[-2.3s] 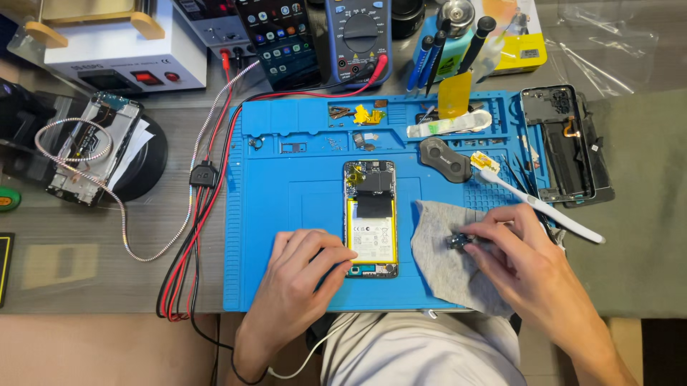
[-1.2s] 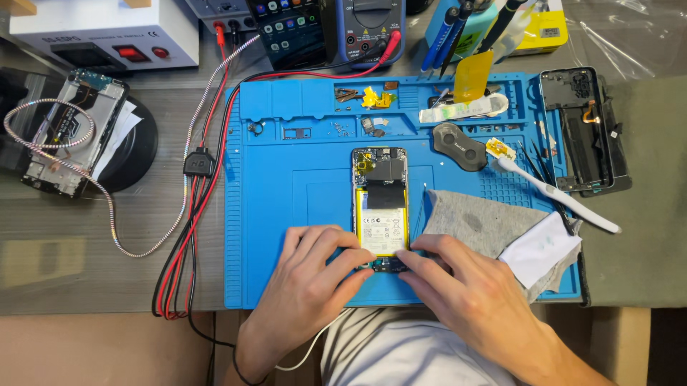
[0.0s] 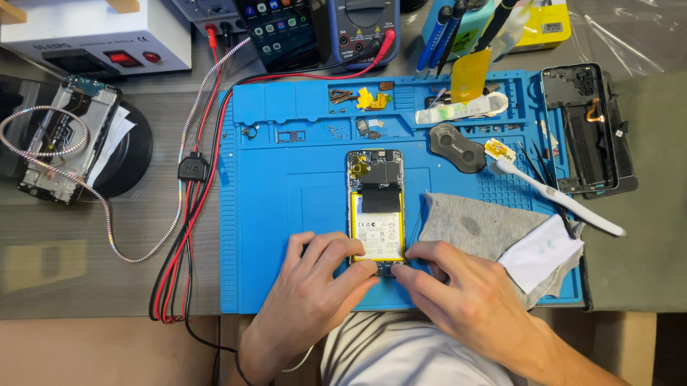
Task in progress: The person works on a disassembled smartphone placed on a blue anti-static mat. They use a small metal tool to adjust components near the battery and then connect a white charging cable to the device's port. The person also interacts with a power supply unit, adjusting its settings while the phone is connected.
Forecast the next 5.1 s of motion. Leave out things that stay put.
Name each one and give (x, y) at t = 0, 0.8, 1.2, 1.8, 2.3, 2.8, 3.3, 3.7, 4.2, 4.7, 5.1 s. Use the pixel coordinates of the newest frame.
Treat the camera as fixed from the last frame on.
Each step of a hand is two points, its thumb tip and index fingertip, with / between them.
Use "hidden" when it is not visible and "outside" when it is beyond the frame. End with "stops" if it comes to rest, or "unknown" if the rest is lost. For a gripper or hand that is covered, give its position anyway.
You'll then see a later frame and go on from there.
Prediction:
small circuit board: (384, 269) (385, 268) (383, 268) (379, 271) (387, 273) (389, 270) (386, 272) (384, 270) (393, 272) (404, 267) (397, 270)
left hand: (376, 275)/(370, 267) (372, 273)/(370, 267) (370, 275)/(369, 268) (371, 279)/(356, 267) (369, 274)/(361, 270) (369, 275)/(357, 274) (365, 274)/(365, 269) (369, 276)/(353, 273) stops
right hand: (412, 276)/(404, 270) (412, 274)/(401, 271) (408, 276)/(396, 269) (400, 279)/(397, 272) (410, 275)/(408, 276) (416, 274)/(413, 270) (411, 277)/(407, 269) (412, 277)/(407, 267) (421, 269)/(417, 272) (432, 263)/(428, 267) (421, 267)/(417, 270)

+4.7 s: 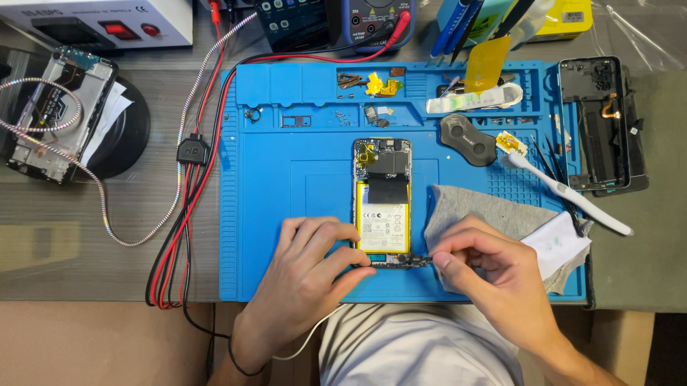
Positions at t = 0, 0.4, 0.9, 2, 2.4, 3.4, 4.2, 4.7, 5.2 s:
small circuit board: (410, 261) (403, 264) (402, 261) (395, 261) (396, 259) stops
left hand: (373, 267)/(360, 263) (373, 269)/(360, 262) (369, 273)/(353, 257) (378, 258)/(380, 268) (392, 263)/(388, 248) (392, 259)/(389, 257) (386, 249)/(383, 261) (389, 248)/(381, 267) (385, 244)/(378, 267)
right hand: (439, 257)/(434, 261) (428, 261)/(424, 264) (426, 262)/(421, 261) (414, 272)/(410, 263) (413, 266)/(409, 259) (410, 267)/(406, 259) (411, 269)/(407, 260) (414, 272)/(408, 260) (408, 268)/(408, 257)

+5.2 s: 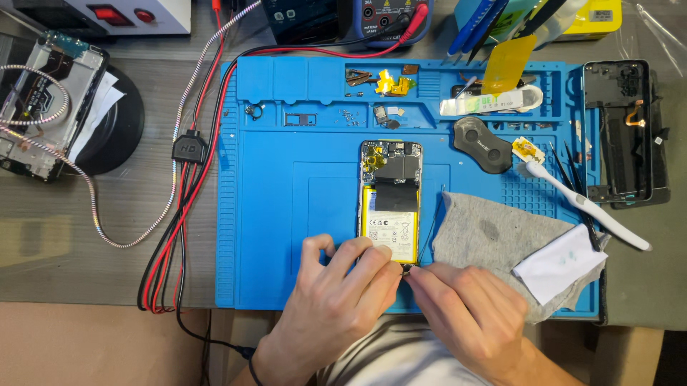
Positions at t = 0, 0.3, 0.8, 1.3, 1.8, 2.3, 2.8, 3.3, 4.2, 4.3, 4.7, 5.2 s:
left hand: (391, 255)/(383, 279) (396, 257)/(388, 270) (398, 269)/(392, 267) (393, 266)/(389, 265) (391, 264)/(389, 266) (399, 259)/(395, 270) (397, 254)/(392, 271) (400, 265)/(394, 270) (380, 267)/(384, 278) (381, 267)/(384, 277) (383, 270)/(384, 278) (387, 263)/(389, 271)
right hand: (415, 281)/(415, 270) (408, 269)/(408, 261) (408, 262)/(411, 264) (407, 263)/(411, 263) (409, 266)/(411, 265) (421, 271)/(417, 266) (423, 273)/(421, 267) (427, 277)/(422, 267) (418, 281)/(417, 275) stops

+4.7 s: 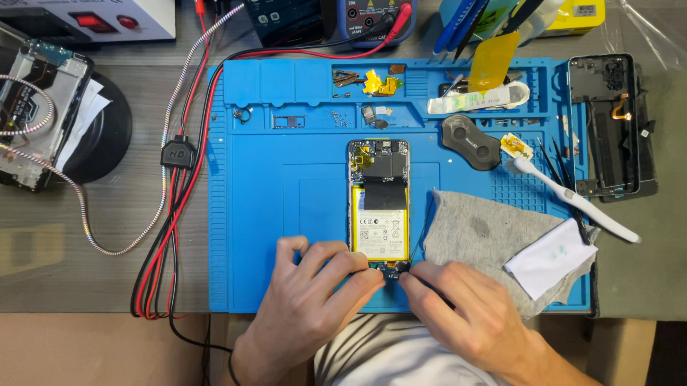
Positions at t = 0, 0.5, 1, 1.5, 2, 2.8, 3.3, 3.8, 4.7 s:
grey cloth: (489, 237) (489, 237) (489, 237) (489, 237) (464, 267) (483, 271) stops
white toothbrush: (576, 198) (576, 198) (576, 198) (576, 198) (576, 198) (571, 197) (557, 201) (574, 189) (574, 215)
black tweezers: (561, 165) (561, 165) (561, 165) (561, 165) (561, 165) (561, 165) (561, 165) (520, 173) (454, 186)
left hand: (373, 270)/(375, 278) (378, 264)/(379, 271) (387, 250)/(375, 281) (390, 253)/(379, 275) (402, 275)/(388, 264) (381, 222)/(384, 182) (382, 226)/(373, 164) (376, 221)/(376, 169) (399, 219)/(388, 169)
right hand: (412, 287)/(405, 279) (412, 282)/(409, 272) (413, 272)/(410, 263) (434, 261)/(428, 252) (438, 227)/(447, 218) (593, 193)/(586, 184) (551, 181)/(564, 175) (578, 154)/(590, 156) (469, 198)/(465, 184)

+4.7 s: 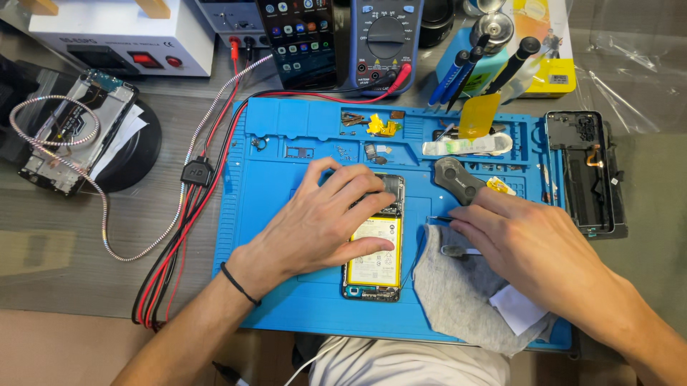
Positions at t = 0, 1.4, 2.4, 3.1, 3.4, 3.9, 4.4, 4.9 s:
black tweezers: (447, 220) (419, 213) (428, 235) (421, 250) (416, 254) (416, 253) (430, 237) (461, 206)
left hand: (395, 244)/(388, 199) (397, 240)/(398, 194) (387, 231)/(385, 201) (388, 234)/(378, 202) (388, 233)/(379, 201) (388, 233)/(379, 204) (386, 238)/(380, 206) (386, 248)/(383, 222)
right hand: (460, 231)/(457, 218) (429, 219)/(426, 209) (426, 236)/(406, 213) (432, 242)/(403, 221) (438, 242)/(400, 215) (429, 247)/(398, 213) (432, 242)/(418, 216) (462, 219)/(463, 193)

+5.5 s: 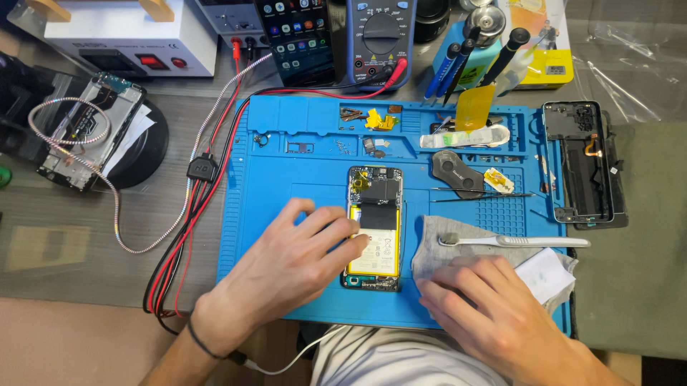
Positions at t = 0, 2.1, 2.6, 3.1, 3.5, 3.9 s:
black smartphone with lit screen: (297, 38) (297, 38) (297, 38) (297, 38) (287, 22) (160, 10)
white charging cable: (303, 351) (303, 351) (303, 351) (360, 366) (619, 324) (607, 313)
left hand: (341, 246)/(356, 248) (301, 374)/(289, 375) (305, 381)/(306, 372) (266, 77)/(258, 54) (281, 35)/(267, 25) (169, 24)/(152, 7)

